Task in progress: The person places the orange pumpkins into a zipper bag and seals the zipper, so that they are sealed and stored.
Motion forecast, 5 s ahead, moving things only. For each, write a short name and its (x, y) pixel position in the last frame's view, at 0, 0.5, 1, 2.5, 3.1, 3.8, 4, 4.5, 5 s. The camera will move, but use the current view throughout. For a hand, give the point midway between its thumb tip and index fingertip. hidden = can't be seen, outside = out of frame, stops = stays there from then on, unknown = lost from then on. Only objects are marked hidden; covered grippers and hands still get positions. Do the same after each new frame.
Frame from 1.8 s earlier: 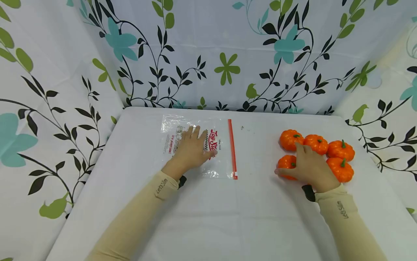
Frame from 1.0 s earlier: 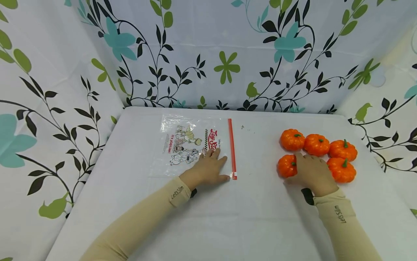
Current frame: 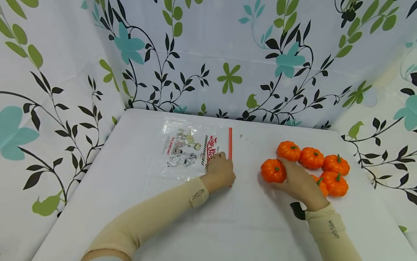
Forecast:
small orange pumpkin: (274, 171) (263, 164) (246, 155) (222, 158) (215, 158) (206, 158) stops
left hand: (226, 169) (222, 171) (222, 163) (219, 157) (222, 159) stops
right hand: (270, 170) (262, 165) (245, 155) (222, 159) (220, 157) (225, 151) (241, 141) (263, 126) (280, 127)

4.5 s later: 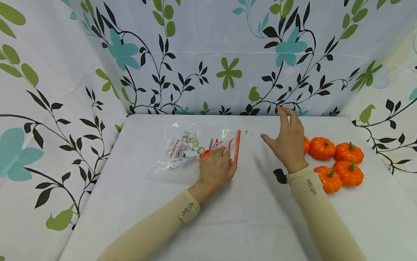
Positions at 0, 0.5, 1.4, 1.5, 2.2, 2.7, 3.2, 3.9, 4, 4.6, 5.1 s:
small orange pumpkin: (300, 144) (299, 144) (297, 144) (297, 144) (296, 144) (287, 137) (271, 137) (242, 147) (241, 148) (231, 147) (230, 147)
right hand: (267, 121) (285, 120) (293, 142) (293, 143) (295, 144) (283, 138) (268, 137) (240, 147) (238, 148) (230, 146) (236, 146)

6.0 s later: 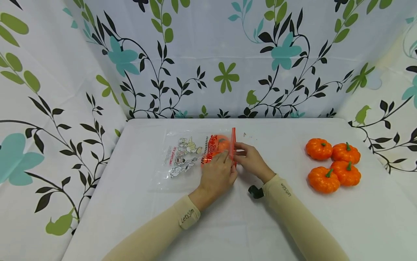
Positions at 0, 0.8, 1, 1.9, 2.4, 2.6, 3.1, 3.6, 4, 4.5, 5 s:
small orange pumpkin: (324, 180) (324, 180) (324, 180) (324, 180) (323, 177) (322, 178) (321, 177) (320, 175) (310, 161) (286, 157) (261, 154)
right hand: (228, 149) (252, 159) (261, 163) (303, 164) (316, 173) (317, 177) (315, 178) (316, 176) (304, 161) (280, 159) (256, 156)

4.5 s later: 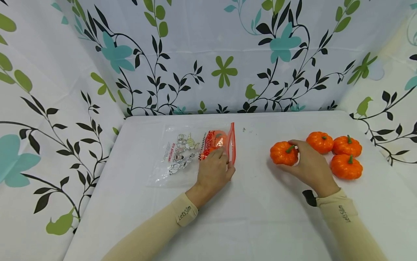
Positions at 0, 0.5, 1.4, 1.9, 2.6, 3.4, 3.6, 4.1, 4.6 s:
small orange pumpkin: (284, 154) (259, 152) (238, 151) (232, 154) (228, 155) (227, 156) (224, 156) hidden hidden
right hand: (280, 154) (255, 152) (232, 151) (230, 152) (231, 152) (231, 154) (229, 156) (225, 159) (246, 150)

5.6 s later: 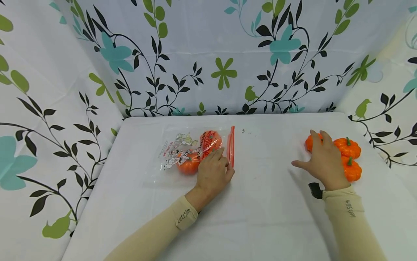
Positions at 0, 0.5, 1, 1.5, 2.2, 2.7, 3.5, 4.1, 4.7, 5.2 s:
small orange pumpkin: (347, 170) (345, 169) (344, 168) (344, 167) (343, 167) (327, 159) (288, 157) (261, 156) (243, 153) (234, 149)
right hand: (298, 147) (323, 151) (340, 162) (343, 170) (342, 172) (323, 158) (285, 157) (259, 156) (240, 153) (230, 150)

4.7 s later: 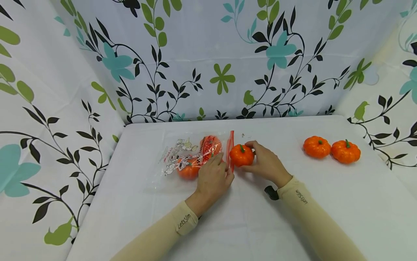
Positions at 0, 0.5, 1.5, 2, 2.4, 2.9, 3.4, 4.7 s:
small orange pumpkin: (242, 156) (232, 153) (224, 149) (222, 149) (218, 146) stops
right hand: (239, 156) (230, 153) (227, 152) (230, 154) (225, 153) (240, 147) (272, 139) (312, 142)

